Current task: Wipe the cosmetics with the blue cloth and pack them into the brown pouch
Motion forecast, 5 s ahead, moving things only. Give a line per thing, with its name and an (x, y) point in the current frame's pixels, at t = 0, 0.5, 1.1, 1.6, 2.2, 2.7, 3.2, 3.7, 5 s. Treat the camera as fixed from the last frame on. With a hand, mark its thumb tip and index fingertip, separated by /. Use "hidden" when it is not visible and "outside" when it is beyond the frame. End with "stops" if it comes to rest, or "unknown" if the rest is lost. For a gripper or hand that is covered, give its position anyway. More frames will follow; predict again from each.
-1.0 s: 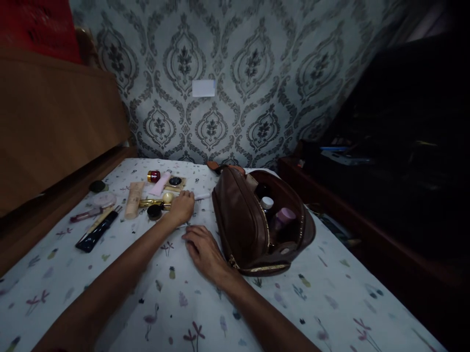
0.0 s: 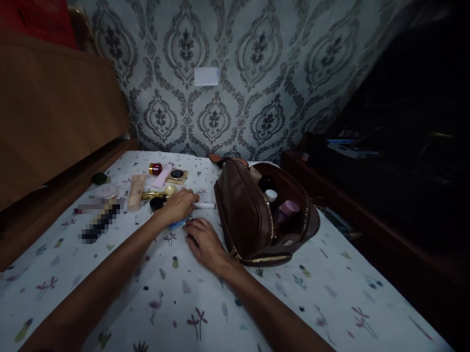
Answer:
blue cloth: (177, 225) (179, 224) (182, 222) (190, 229) (179, 220) (187, 220) (192, 230) (181, 228) (173, 229)
slim white cosmetic stick with pink band: (204, 205) (205, 208) (192, 228) (196, 235) (187, 234) (183, 245) (206, 220) (198, 222) (191, 221)
left hand: (193, 204)/(197, 204) (192, 207)/(196, 210) (190, 235)/(196, 214) (187, 237)/(200, 221) (182, 211)/(183, 213) (186, 216)/(190, 212) (193, 239)/(197, 224) (188, 234)/(178, 233) (184, 217)/(179, 229)
right hand: (187, 238)/(179, 233) (177, 241)/(171, 243) (203, 233)/(193, 223) (193, 236)/(194, 232) (186, 236)/(184, 229) (185, 234)/(190, 225) (205, 216)/(207, 225) (210, 213)/(209, 220) (205, 216)/(205, 223)

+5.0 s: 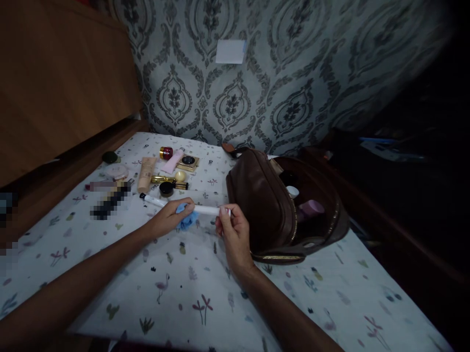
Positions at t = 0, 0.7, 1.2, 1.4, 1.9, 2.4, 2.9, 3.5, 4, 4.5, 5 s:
blue cloth: (184, 216) (187, 216) (183, 221) (185, 218) (187, 222) (188, 223) (212, 223) (240, 229) (263, 236) stops
slim white cosmetic stick with pink band: (208, 210) (207, 206) (206, 208) (206, 209) (206, 210) (206, 210) (228, 217) (267, 224) (318, 246) (331, 205) hidden
left hand: (197, 205)/(190, 216) (196, 207)/(195, 206) (191, 197)/(185, 214) (194, 202)/(188, 211) (196, 207)/(193, 212) (198, 209)/(195, 209) (223, 198)/(216, 212) (249, 203)/(254, 207) (292, 224)/(297, 210) (286, 223)/(291, 217) (283, 222)/(290, 215)
right hand: (220, 206)/(218, 214) (219, 206)/(218, 206) (216, 208)/(215, 208) (215, 210)/(215, 212) (219, 206)/(215, 210) (219, 212)/(216, 209) (234, 227)/(228, 217) (284, 232)/(274, 227) (333, 253)/(317, 242) (330, 200)/(324, 200) (302, 203)/(307, 206)

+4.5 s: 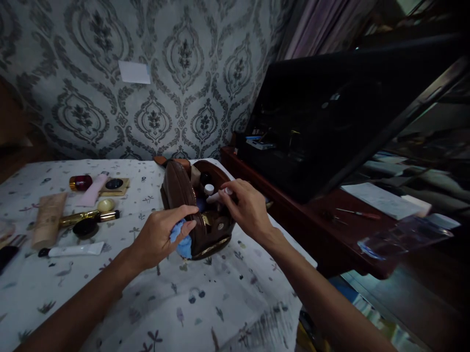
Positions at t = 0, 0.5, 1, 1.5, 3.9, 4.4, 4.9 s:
blue cloth: (181, 239) (182, 238) (181, 238) (181, 238) (18, 235) (25, 242) (60, 236)
black tube with silver cap: (9, 253) (9, 253) (9, 253) (9, 253) (9, 253) outside outside
left hand: (193, 220)/(201, 212) (192, 220)/(200, 211) (193, 220)/(202, 210) (192, 221)/(201, 209) (13, 234)/(10, 236) (33, 242)/(21, 245) unknown
right hand: (222, 190)/(220, 191) (213, 197)/(217, 198) (211, 197)/(209, 196) (214, 197)/(213, 200) (141, 277)/(111, 289) (98, 296)/(85, 309) (113, 279)/(96, 286)

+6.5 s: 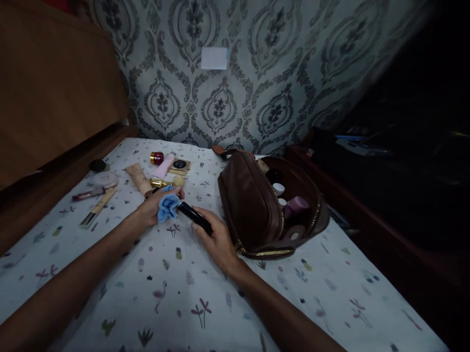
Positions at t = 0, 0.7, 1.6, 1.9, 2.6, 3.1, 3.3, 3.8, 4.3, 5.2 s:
blue cloth: (168, 206) (176, 210) (176, 207) (176, 207) (182, 214) (182, 218) (181, 217) (189, 215) (191, 217) (193, 224)
black tube with silver cap: (195, 216) (200, 214) (199, 210) (199, 214) (202, 233) (197, 242) (195, 242) (186, 242) (179, 239) (179, 245)
left hand: (184, 187)/(180, 197) (185, 189)/(178, 198) (184, 192)/(184, 193) (185, 192)/(184, 193) (190, 192)/(186, 202) (190, 192)/(181, 207) (188, 190)/(180, 205) (186, 190)/(187, 201) (203, 213)/(196, 208) (205, 209)/(196, 223)
right hand: (195, 224)/(191, 209) (199, 221)/(196, 206) (204, 213)/(199, 207) (196, 218)/(196, 210) (196, 216)/(195, 228) (187, 224)/(190, 230) (184, 225)/(188, 230) (184, 225)/(184, 226) (181, 229)/(186, 231) (203, 209)/(204, 213)

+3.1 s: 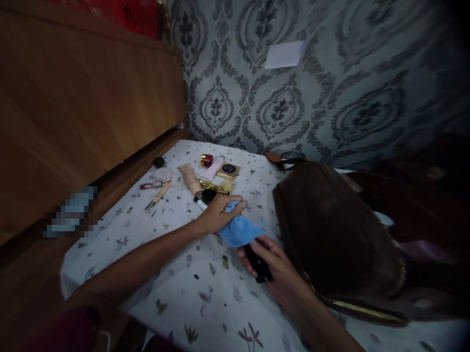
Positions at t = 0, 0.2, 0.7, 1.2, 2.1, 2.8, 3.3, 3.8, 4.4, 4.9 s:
blue cloth: (239, 229) (237, 226) (244, 226) (247, 229) (249, 238) (228, 230) (229, 227) (246, 233) (306, 238) (311, 257)
black tube with silver cap: (256, 261) (253, 260) (242, 256) (233, 249) (232, 257) (238, 235) (253, 235) (272, 259) (452, 277) outside
left hand: (251, 202)/(236, 215) (249, 199)/(236, 213) (244, 198)/(242, 210) (263, 228)/(252, 220) (267, 225)/(250, 237) (246, 227)/(254, 243) (251, 228)/(240, 235) (272, 236)/(262, 233) (358, 249)/(330, 238) (350, 262)/(339, 240)
right hand: (246, 237)/(244, 243) (241, 237)/(241, 243) (238, 236)/(235, 236) (237, 240)/(238, 243) (267, 225)/(262, 229) (278, 225)/(273, 222) (278, 227)/(272, 234) (335, 273)/(319, 262) outside unknown

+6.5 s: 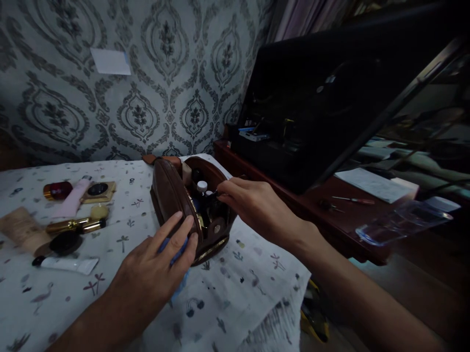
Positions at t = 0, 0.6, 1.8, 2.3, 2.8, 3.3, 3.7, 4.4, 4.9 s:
blue cloth: (176, 259) (177, 262) (178, 267) stops
black tube with silver cap: (211, 199) (219, 198) (211, 182) (211, 179) (215, 178) (213, 177) (203, 179) stops
right hand: (220, 196)/(218, 201) (224, 186)/(224, 193) (213, 181)/(210, 181) (211, 180)/(203, 172) (213, 179)/(208, 177) (215, 175)/(216, 173) (209, 176)/(208, 176) (208, 175)/(206, 175) (210, 179)/(208, 177)

